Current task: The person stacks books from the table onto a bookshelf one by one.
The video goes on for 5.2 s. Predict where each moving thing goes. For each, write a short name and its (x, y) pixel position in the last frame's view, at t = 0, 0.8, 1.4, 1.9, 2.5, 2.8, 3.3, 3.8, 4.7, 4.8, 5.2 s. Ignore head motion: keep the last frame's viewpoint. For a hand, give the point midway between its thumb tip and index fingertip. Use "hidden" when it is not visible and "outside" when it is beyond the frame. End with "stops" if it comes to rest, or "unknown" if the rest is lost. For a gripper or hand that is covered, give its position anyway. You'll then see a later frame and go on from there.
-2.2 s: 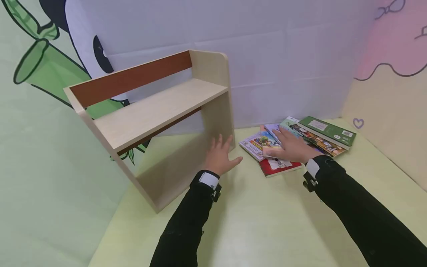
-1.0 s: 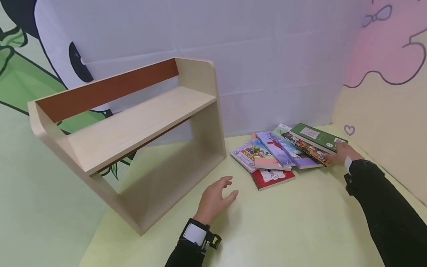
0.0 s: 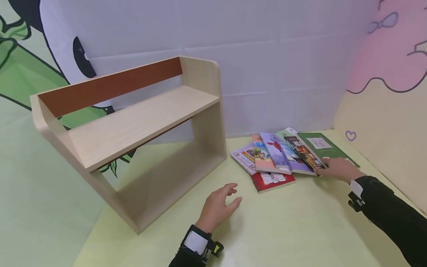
dark green book with cartoon sketch: (321, 145) (320, 150) (312, 152) (303, 149) (267, 190) (261, 209) (259, 214) (256, 216) (227, 189) (223, 187) (209, 182)
left hand: (233, 191) (233, 193) (233, 196) (226, 194) (214, 169) (223, 179) (231, 207) (229, 209) (201, 195) (197, 194) (183, 191)

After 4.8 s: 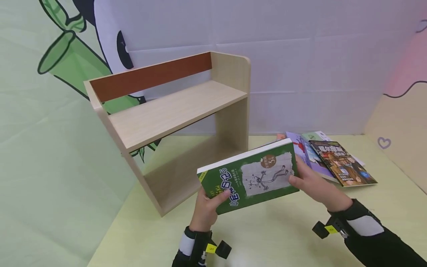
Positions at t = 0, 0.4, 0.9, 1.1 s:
dark green book with cartoon sketch: (250, 177) (236, 171) (217, 149) (209, 131)
left hand: (222, 183) (209, 178) (188, 154) (180, 136)
right hand: (276, 160) (258, 159) (238, 136) (231, 119)

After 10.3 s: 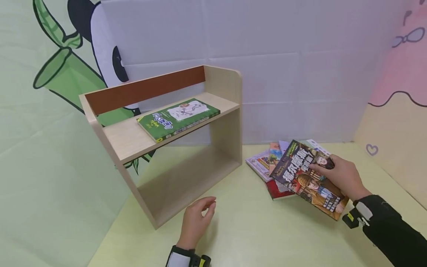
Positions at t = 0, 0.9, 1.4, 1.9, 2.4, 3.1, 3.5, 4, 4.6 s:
black and brown detective book: (311, 179) (276, 213) (272, 211) (253, 199) (226, 185) (212, 188) (205, 184) (195, 172) (195, 178)
left hand: (209, 202) (241, 201) (240, 200) (221, 194) (198, 189) (186, 193) (179, 189) (170, 178) (168, 183)
right hand: (313, 170) (269, 199) (266, 195) (264, 170) (251, 169) (229, 172) (220, 168) (210, 161) (210, 169)

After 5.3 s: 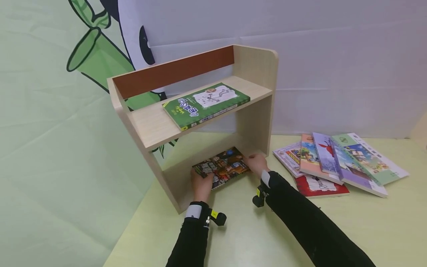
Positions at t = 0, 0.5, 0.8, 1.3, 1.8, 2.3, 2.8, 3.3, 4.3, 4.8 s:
mint green and white book: (368, 158) (368, 158) (368, 158) (368, 158) (368, 158) (368, 158) (368, 158) (366, 156) (363, 153) (364, 148)
left hand: (195, 169) (211, 174) (213, 180) (212, 178) (212, 178) (223, 175) (245, 179) (242, 182) (253, 185) (258, 185)
right hand: (239, 158) (238, 163) (240, 171) (242, 165) (242, 166) (279, 158) (306, 157) unknown

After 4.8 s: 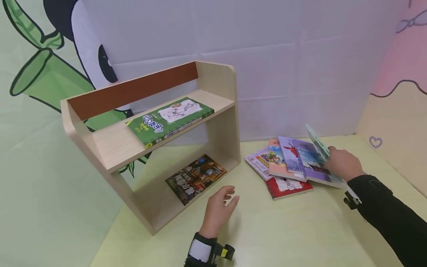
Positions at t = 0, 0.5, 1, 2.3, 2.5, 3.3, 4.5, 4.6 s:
mint green and white book: (320, 146) (281, 156) (248, 179) (268, 204) (268, 211) (279, 243) (249, 199) (245, 197)
left hand: (231, 192) (256, 185) (258, 180) (251, 194) (231, 184) (247, 213) (217, 194) (214, 193)
right hand: (322, 157) (289, 165) (261, 198) (273, 196) (274, 199) (277, 223) (271, 175) (266, 174)

